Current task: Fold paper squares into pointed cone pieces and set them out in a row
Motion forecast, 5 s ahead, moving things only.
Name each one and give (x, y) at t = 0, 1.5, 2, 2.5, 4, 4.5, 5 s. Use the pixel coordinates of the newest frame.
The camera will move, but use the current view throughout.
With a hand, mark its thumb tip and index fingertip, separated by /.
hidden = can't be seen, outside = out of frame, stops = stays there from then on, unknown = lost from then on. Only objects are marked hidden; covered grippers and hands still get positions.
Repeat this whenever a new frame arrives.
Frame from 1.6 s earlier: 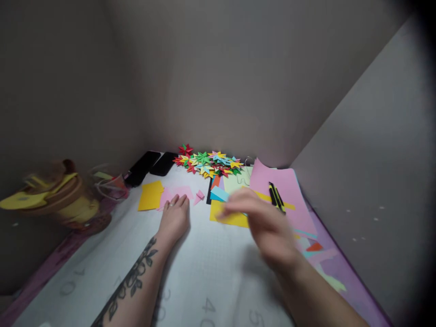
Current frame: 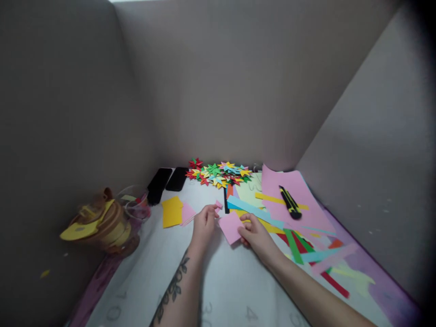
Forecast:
pink paper square: (231, 227) (235, 235) (240, 239) (241, 241) stops
left hand: (211, 207)/(218, 208) (232, 237)/(225, 227) (236, 246)/(233, 243) (234, 244)/(234, 247) (236, 248)/(232, 253) (235, 246)/(231, 252) (234, 244)/(229, 246)
right hand: (237, 226)/(240, 221) (246, 240)/(246, 243) (246, 238)/(248, 243) (247, 241)/(252, 246) (246, 240)/(252, 246) (247, 239)/(252, 241) (251, 238)/(254, 239)

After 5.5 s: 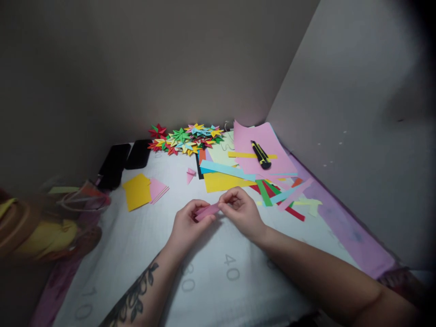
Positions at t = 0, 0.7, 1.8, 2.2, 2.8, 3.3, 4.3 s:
pink paper square: (208, 212) (211, 207) (209, 205) (212, 201) (216, 199) (212, 198) (212, 215)
left hand: (213, 216)/(210, 209) (209, 212)/(206, 213) (205, 211)/(203, 209) (205, 210)/(203, 207) (210, 213)/(206, 207) (206, 211)/(203, 203) (203, 210)/(201, 198)
right hand: (219, 204)/(225, 202) (221, 201)/(230, 198) (217, 201)/(222, 192) (221, 195)/(228, 187) (209, 212)/(210, 211) (231, 186)/(235, 189) (222, 206)/(212, 209)

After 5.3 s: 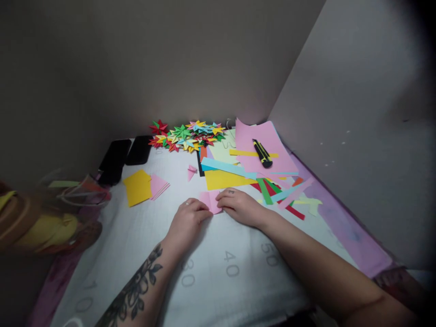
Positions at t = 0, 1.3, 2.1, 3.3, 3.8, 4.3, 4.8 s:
left hand: (204, 214)/(214, 215) (203, 215)/(213, 212) (207, 217)/(217, 213) (207, 218)/(215, 216) (194, 206)/(206, 203) (200, 209)/(208, 210) (202, 210)/(205, 212)
right hand: (222, 205)/(217, 210) (217, 201)/(217, 205) (217, 201)/(217, 205) (217, 203)/(218, 198) (224, 206)/(213, 211) (224, 207)/(212, 211) (213, 214)/(210, 216)

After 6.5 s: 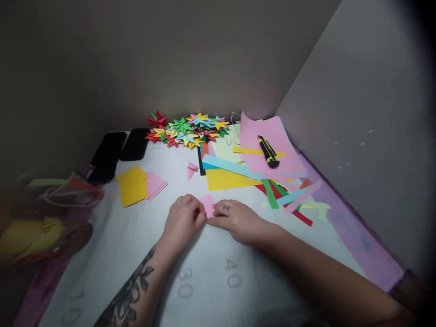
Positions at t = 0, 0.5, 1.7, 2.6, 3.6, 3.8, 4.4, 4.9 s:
pink paper square: (208, 206) (206, 208) (222, 223) (219, 209) (206, 211) stops
left hand: (201, 212)/(203, 215) (194, 211)/(203, 211) (212, 216)/(209, 214) (212, 217)/(211, 213) (202, 216)/(205, 217) (206, 222)/(212, 222) (209, 234)/(218, 231) (209, 235)/(216, 232)
right hand: (217, 221)/(206, 223) (217, 221)/(208, 226) (222, 214)/(220, 210) (225, 206)/(219, 190) (212, 218)/(211, 219) (215, 217)/(215, 221) (219, 211)/(218, 216) (214, 206)/(215, 210)

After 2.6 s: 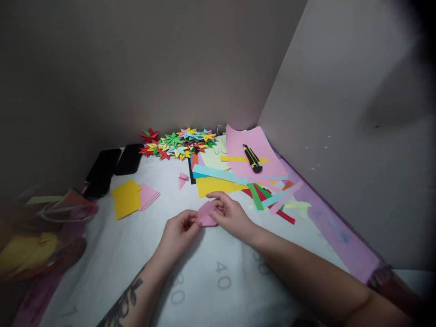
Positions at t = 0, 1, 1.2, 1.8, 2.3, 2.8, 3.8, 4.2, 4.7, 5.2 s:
pink paper square: (208, 214) (197, 218) (199, 219) (201, 219) (200, 218) (200, 215) (199, 215) (199, 215) (201, 217) (195, 213)
left hand: (202, 223)/(201, 219) (192, 223)/(196, 224) (197, 228)/(203, 228) (200, 239)/(208, 236) (200, 240)/(207, 237) (200, 238)/(209, 226) (200, 237)/(208, 231) (200, 237)/(206, 234) (198, 243)/(205, 238) (198, 241)/(203, 230)
right hand: (213, 212)/(207, 197) (202, 224)/(202, 225) (206, 223)/(206, 226) (209, 217)/(208, 221) (205, 212)/(206, 216) (205, 213)/(206, 215) (204, 210)/(205, 214) (204, 209)/(205, 213) (208, 203)/(208, 200) (212, 223)/(199, 229)

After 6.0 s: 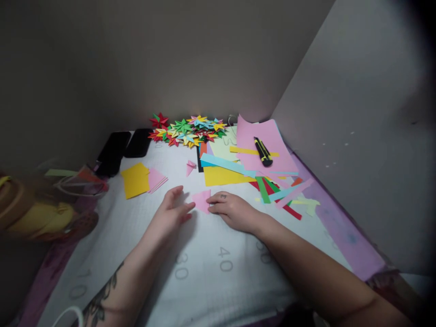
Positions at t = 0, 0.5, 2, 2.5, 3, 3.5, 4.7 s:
left hand: (187, 203)/(183, 189) (194, 211)/(191, 186) (197, 209)/(202, 210) (200, 209)/(199, 212) (198, 200)/(198, 205) (200, 199)/(200, 204) (200, 198)/(199, 202)

